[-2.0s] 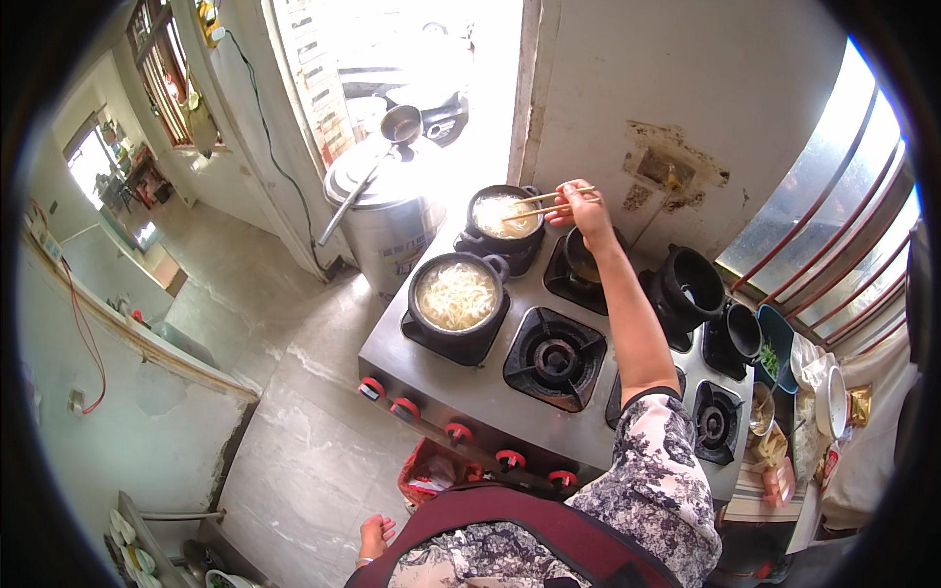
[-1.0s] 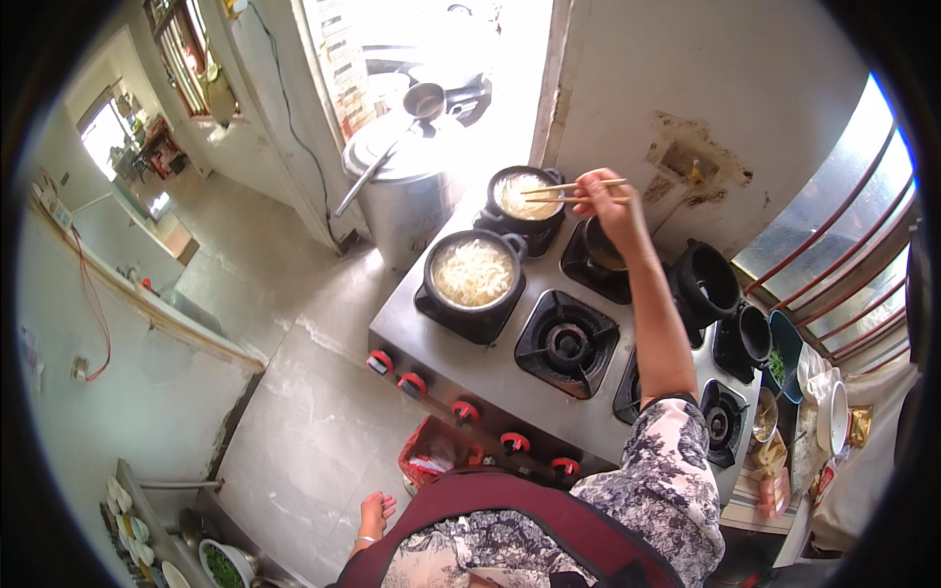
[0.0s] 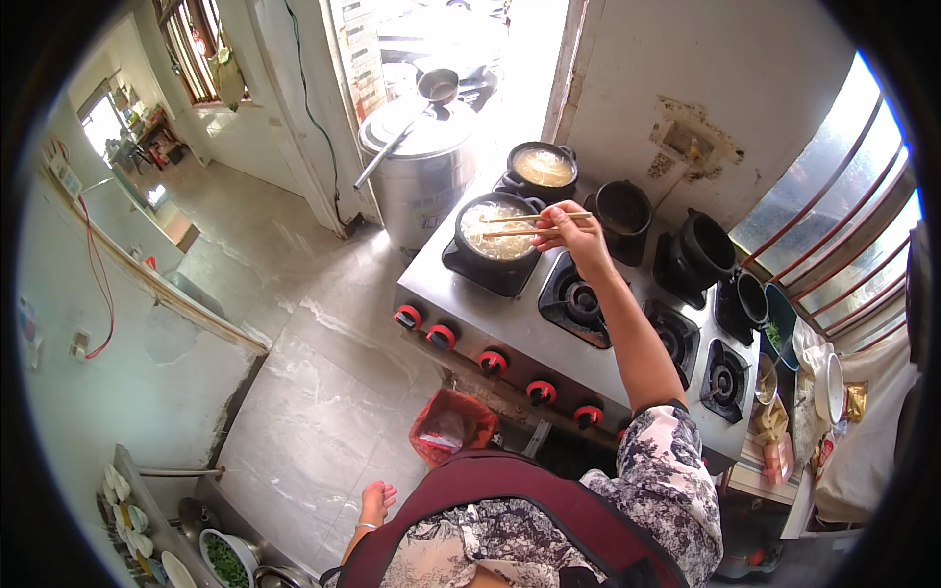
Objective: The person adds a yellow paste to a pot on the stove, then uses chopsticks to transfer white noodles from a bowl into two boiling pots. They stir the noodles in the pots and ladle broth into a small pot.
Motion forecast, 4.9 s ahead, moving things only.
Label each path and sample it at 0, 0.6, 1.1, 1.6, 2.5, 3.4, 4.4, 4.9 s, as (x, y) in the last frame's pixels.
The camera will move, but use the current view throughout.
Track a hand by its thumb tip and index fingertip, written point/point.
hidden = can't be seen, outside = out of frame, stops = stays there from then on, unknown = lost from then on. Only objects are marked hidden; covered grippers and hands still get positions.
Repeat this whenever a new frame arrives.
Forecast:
pair of wooden chopsticks: (535, 223) (531, 216) (579, 250) (722, 450) (776, 552) (814, 495) (827, 459) (824, 443)
white bowl of sliced meat: (829, 388) (829, 388) (829, 388) (829, 388) (829, 388) (830, 368) stops
left hand: (380, 487)/(382, 482) (373, 488)/(376, 485) (374, 491)/(380, 490) (419, 486)/(422, 483) (772, 493)/(774, 484) (817, 364)/(814, 361) (826, 399)/(824, 398) (806, 423)/(819, 404)
right hand: (555, 208)/(545, 216) (546, 203)/(541, 212) (612, 245)/(596, 245) (742, 471)/(735, 461) outside/(769, 582) (817, 516)/(816, 510) (832, 471)/(828, 465) (828, 462)/(826, 456)

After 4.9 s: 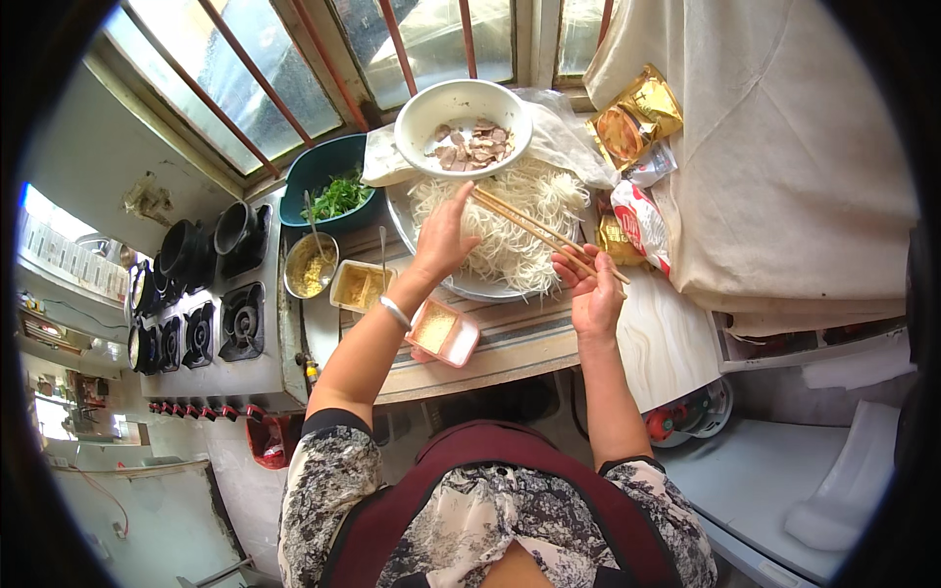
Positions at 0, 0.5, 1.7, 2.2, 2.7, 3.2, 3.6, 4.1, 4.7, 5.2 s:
pair of wooden chopsticks: (547, 237) (539, 272) (561, 267) (558, 270) (547, 274) (580, 269) (547, 266) (616, 287) (563, 235) (531, 267)
handful of white noodles: hidden hidden hidden (462, 213) (455, 201) (452, 171) (475, 173) (446, 150) (479, 206) (457, 176)
left hand: (473, 237)/(466, 195) (458, 191)/(458, 201) (446, 237)/(453, 211) (461, 207)/(459, 212) (431, 169)/(435, 170) (420, 118)/(432, 129) (445, 120)/(460, 128) (424, 88)/(436, 102) (490, 197)/(487, 192) (458, 163)/(464, 160)
right hand: (606, 257)/(588, 251) (563, 273)/(549, 270) (592, 267)/(577, 267) (607, 278)/(587, 275) (566, 272)/(554, 271) (622, 269)/(606, 268) (571, 264)/(557, 264) (625, 278)/(608, 276) (627, 260)/(607, 250) (540, 262)/(532, 262)

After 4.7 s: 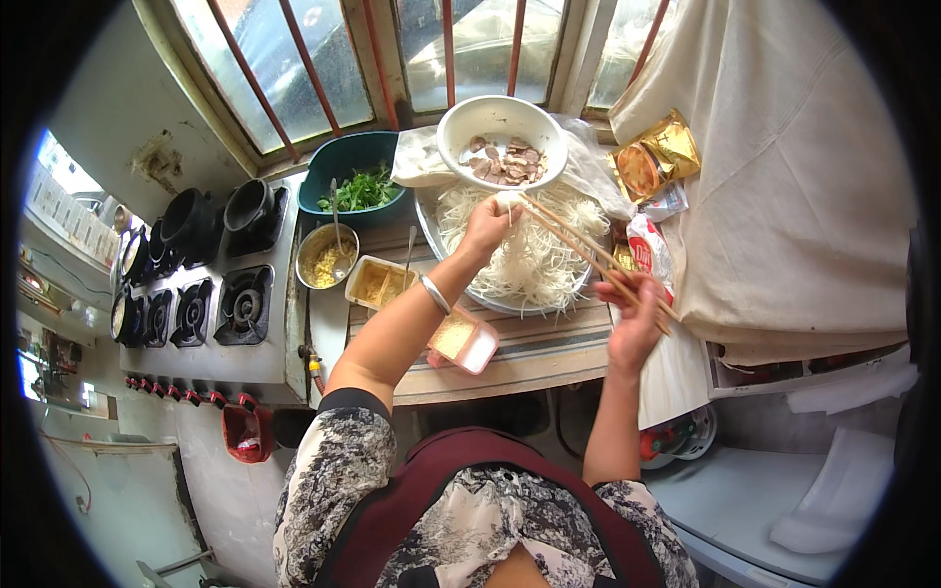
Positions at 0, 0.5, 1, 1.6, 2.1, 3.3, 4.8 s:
pair of wooden chopsticks: (597, 257) (554, 284) (554, 263) (537, 267) (259, 441) (139, 413) (111, 317)
handful of white noodles: (510, 220) (499, 188) (391, 137) (286, 426) (227, 529) (139, 464) hidden
left hand: (523, 213)/(519, 208) (502, 176)/(507, 174) (401, 130)/(406, 125) (274, 419)/(278, 404) (222, 527)/(220, 519) (139, 465)/(138, 459) (168, 431)/(165, 425)
right hand: (652, 285)/(634, 275) (564, 280)/(555, 280) (576, 249)/(567, 251) (603, 241)/(589, 247) (262, 424)/(265, 425) (133, 392)/(137, 396) (110, 310)/(113, 311)

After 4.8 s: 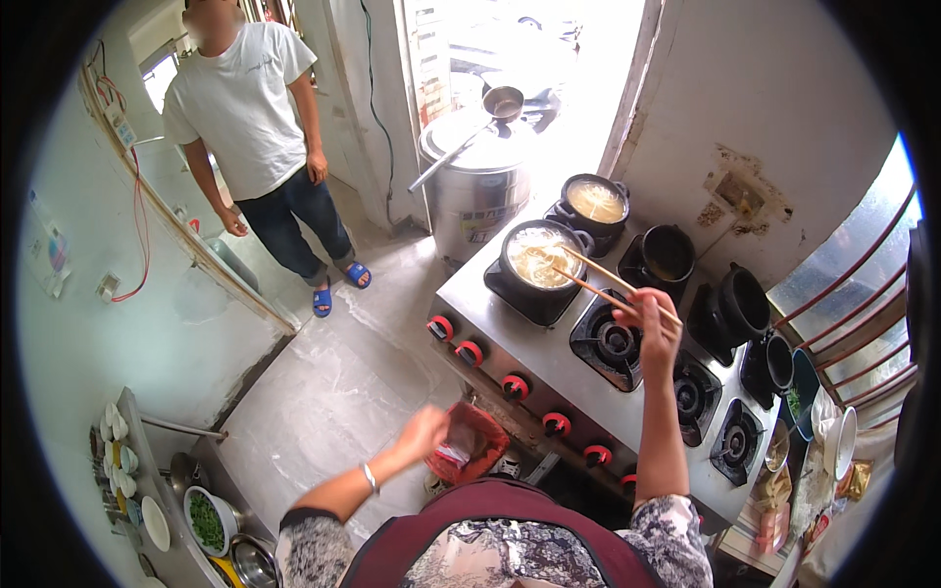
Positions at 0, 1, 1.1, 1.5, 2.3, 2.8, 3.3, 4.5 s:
pair of wooden chopsticks: (615, 290) (594, 260) (607, 263) (608, 261) (555, 260) (608, 257) (563, 253) (579, 250)
left hand: (445, 432)/(448, 421) (399, 491)/(402, 489) (396, 494)/(399, 492) (388, 499)/(390, 497) (395, 506)/(397, 504) stops
right hand: (652, 298)/(637, 295) (619, 255)/(608, 260) (633, 248)/(619, 253) (638, 247)/(626, 256) (561, 255)/(560, 258) (642, 242)/(627, 248) (584, 237)/(574, 246) (611, 239)/(598, 244)

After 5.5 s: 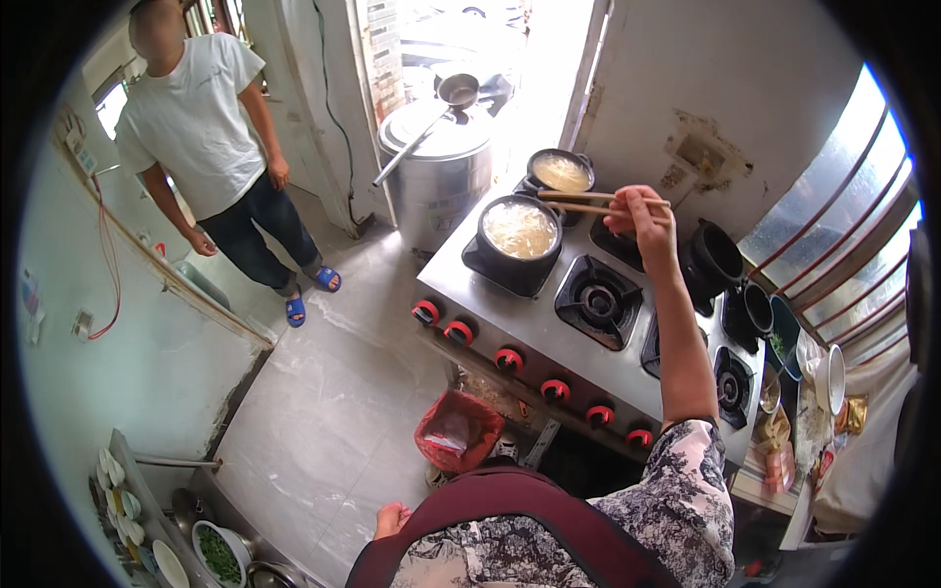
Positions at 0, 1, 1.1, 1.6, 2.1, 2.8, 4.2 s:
pair of wooden chopsticks: (604, 204) (601, 165) (591, 168) (579, 168) (600, 164) (573, 222) (487, 432)
left hand: (404, 509)/(405, 509) (412, 504)/(415, 504) (412, 506)/(416, 507) (413, 504)/(416, 502) (412, 489)/(415, 487) (404, 499)/(404, 494) (477, 414)/(525, 408)
right hand: (632, 192)/(618, 197) (621, 155)/(610, 159) (609, 155)/(598, 158) (589, 151)/(584, 160) (628, 149)/(615, 154) (587, 206)/(578, 216) (487, 472)/(491, 464)

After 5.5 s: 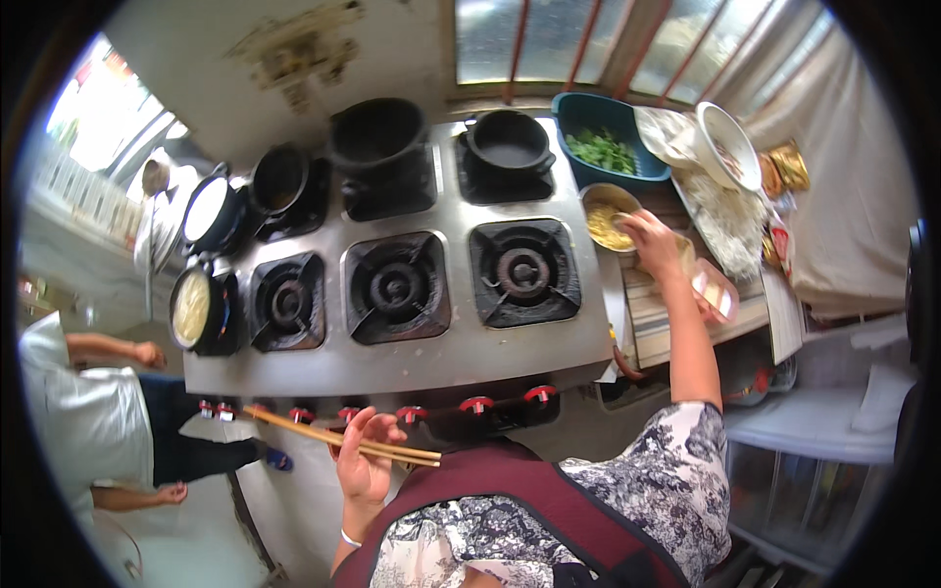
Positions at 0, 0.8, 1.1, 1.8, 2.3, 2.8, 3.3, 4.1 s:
pair of wooden chopsticks: (343, 440) (267, 503) (255, 512) (241, 499) (239, 492) (244, 503) (246, 510) (250, 512)
small metal ladle: (623, 220) (233, 374) (143, 407) (129, 344) (150, 312) (125, 337) (140, 266) (130, 264)
left hand: (350, 429)/(370, 410) (273, 498)/(286, 484) (257, 506)/(266, 493) (240, 491)/(246, 475) (240, 483)/(245, 467) (243, 493)/(248, 478) (245, 500)/(249, 485) (248, 501)/(251, 486)
right hand: (628, 228)/(629, 224) (409, 246)/(397, 247) (261, 269)/(256, 271) (261, 230)/(258, 231) (321, 208)/(312, 209) (263, 220)/(261, 224) (224, 180)/(227, 179) (202, 208)/(203, 203)

